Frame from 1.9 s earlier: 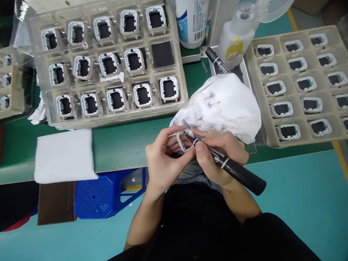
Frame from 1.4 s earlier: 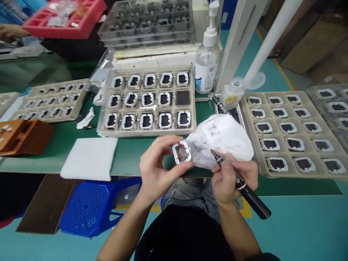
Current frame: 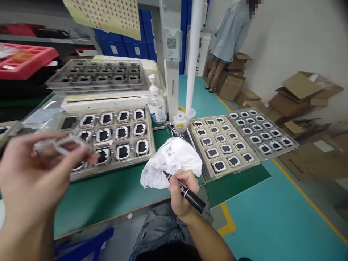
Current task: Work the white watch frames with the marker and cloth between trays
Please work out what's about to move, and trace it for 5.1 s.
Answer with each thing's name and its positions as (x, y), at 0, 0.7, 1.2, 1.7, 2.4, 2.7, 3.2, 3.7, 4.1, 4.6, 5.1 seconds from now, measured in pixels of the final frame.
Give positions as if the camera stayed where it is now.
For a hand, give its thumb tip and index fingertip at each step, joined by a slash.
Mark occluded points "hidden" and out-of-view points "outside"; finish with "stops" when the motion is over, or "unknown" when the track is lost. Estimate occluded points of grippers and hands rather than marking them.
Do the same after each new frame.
black marker: (185, 191) (181, 190) (180, 189) (178, 189) (174, 194) (173, 194) (175, 193) (175, 194) (175, 191) (178, 190) (175, 192)
white watch frame: (100, 142) (155, 177) (155, 177) (155, 177) (156, 178) (156, 178) (156, 177) (156, 177) (154, 178) (153, 178) (151, 179)
right hand: (171, 178)/(175, 183) (163, 179)/(166, 183) (161, 179)/(162, 182) (160, 178)/(161, 182) (158, 179)/(155, 183) (157, 179)/(155, 184) (159, 177)/(156, 181) (158, 179)/(156, 183) (160, 179)/(161, 185) (161, 181)/(165, 185) (161, 184)/(161, 187)

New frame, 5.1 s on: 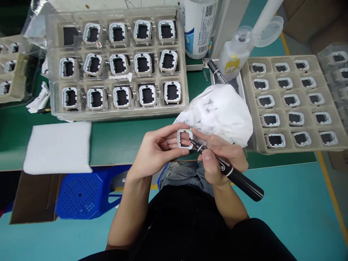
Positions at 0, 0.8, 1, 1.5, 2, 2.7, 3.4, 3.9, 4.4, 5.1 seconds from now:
black marker: (227, 169) (221, 163) (222, 162) (230, 165) (238, 164) (234, 167) (236, 169) (222, 159) stops
white watch frame: (185, 138) (187, 138) (187, 137) (182, 136) outside (51, 14) (66, 33) stops
white watch frame: (91, 33) (91, 33) (91, 33) (91, 33) (91, 33) (97, 35) (172, 132) (184, 137) stops
left hand: (193, 153)/(189, 128) (196, 149)/(191, 126) (195, 148)/(192, 126) (195, 153)/(184, 126) (93, 33)/outside (106, 43)/(77, 28) (185, 142)/(173, 124) (192, 144)/(188, 129) stops
right hand: (204, 151)/(205, 156) (196, 143)/(199, 151) (197, 144)/(200, 151) (226, 146)/(226, 152) (219, 143)/(222, 149) (214, 144)/(218, 147) (215, 147)/(220, 150) (195, 141)/(197, 146) (194, 139)/(195, 145) (195, 138)/(196, 145)

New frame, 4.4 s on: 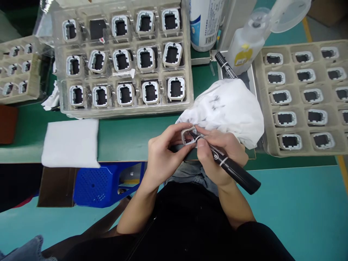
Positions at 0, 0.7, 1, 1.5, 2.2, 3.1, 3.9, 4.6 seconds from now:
left hand: (198, 143)/(192, 127) (195, 143)/(193, 127) (193, 142)/(193, 127) (193, 142)/(193, 128) (192, 142)/(193, 128) (193, 142)/(192, 127) (200, 147)/(191, 127) (203, 155)/(193, 126)
right hand: (198, 139)/(199, 146) (199, 138)/(200, 146) (199, 139)/(201, 150) (197, 140)/(197, 150) (196, 141)/(195, 149) (198, 140)/(198, 149) (197, 143)/(198, 153) (197, 143)/(201, 153)

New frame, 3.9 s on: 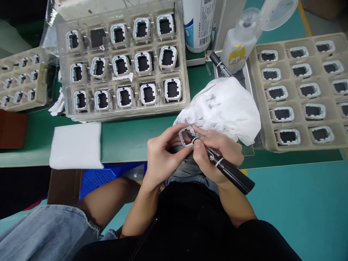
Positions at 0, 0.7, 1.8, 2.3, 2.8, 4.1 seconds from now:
black marker: (222, 163) (224, 164) (221, 170) (233, 169) (241, 171) (237, 167)
white watch frame: (187, 136) (187, 137) (188, 137) (189, 137) (156, 116) hidden
left hand: (199, 145)/(189, 126) (201, 152)/(191, 125) (192, 143)/(191, 127) (199, 147)/(191, 128) (171, 124)/(155, 102) outside
right hand: (195, 140)/(195, 150) (195, 141)/(198, 150) (195, 146)/(195, 155) (207, 146)/(211, 151) (216, 147)/(223, 150) (216, 144)/(220, 147)

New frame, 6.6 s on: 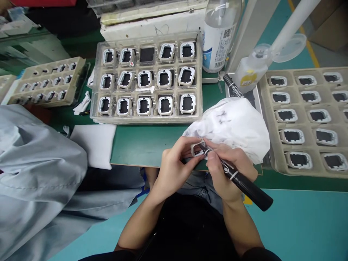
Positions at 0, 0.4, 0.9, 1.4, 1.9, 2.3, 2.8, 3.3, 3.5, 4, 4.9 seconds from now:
black marker: (236, 176) (235, 179) (232, 181) (234, 180) (235, 181) (233, 181) (232, 180) (230, 181) (234, 181) (241, 180) (238, 176)
left hand: (206, 155)/(201, 143) (203, 155)/(201, 143) (203, 155)/(200, 143) (204, 156)/(199, 144) (207, 156)/(199, 143) (207, 157)/(199, 143) (211, 160)/(199, 143) (210, 160)/(199, 143) (212, 161)/(198, 142) (210, 164)/(199, 142) (209, 159)/(201, 142)
right hand: (207, 154)/(208, 158) (206, 153)/(207, 159) (206, 152)/(204, 162) (205, 153)/(205, 161) (206, 155)/(206, 164) (206, 154)/(206, 162) (205, 154)/(205, 163) (205, 155)/(205, 163) (206, 155)/(208, 163) (212, 157)/(213, 164) (208, 152)/(210, 159)

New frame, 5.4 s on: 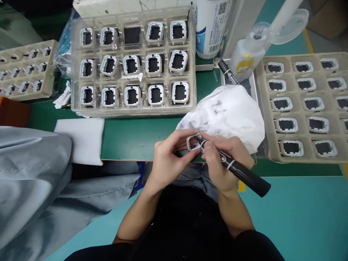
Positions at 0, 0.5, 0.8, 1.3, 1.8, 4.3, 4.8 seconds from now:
black marker: (233, 165) (232, 167) (233, 168) (234, 167) (232, 167) (244, 173) (242, 168)
white watch frame: (194, 142) (194, 143) (194, 143) (193, 143) (194, 143) (133, 28) (132, 34)
left hand: (204, 149)/(197, 134) (201, 149)/(199, 135) (202, 150)/(197, 135) (207, 157)/(194, 134) (208, 155)/(196, 134) (136, 39)/(123, 35) (166, 32)/(149, 20)
right hand: (204, 143)/(207, 149) (204, 142)/(204, 148) (205, 143)/(205, 152) (204, 144)/(207, 152) (205, 142)/(207, 153) (223, 148)/(230, 150) (223, 144)/(228, 149)

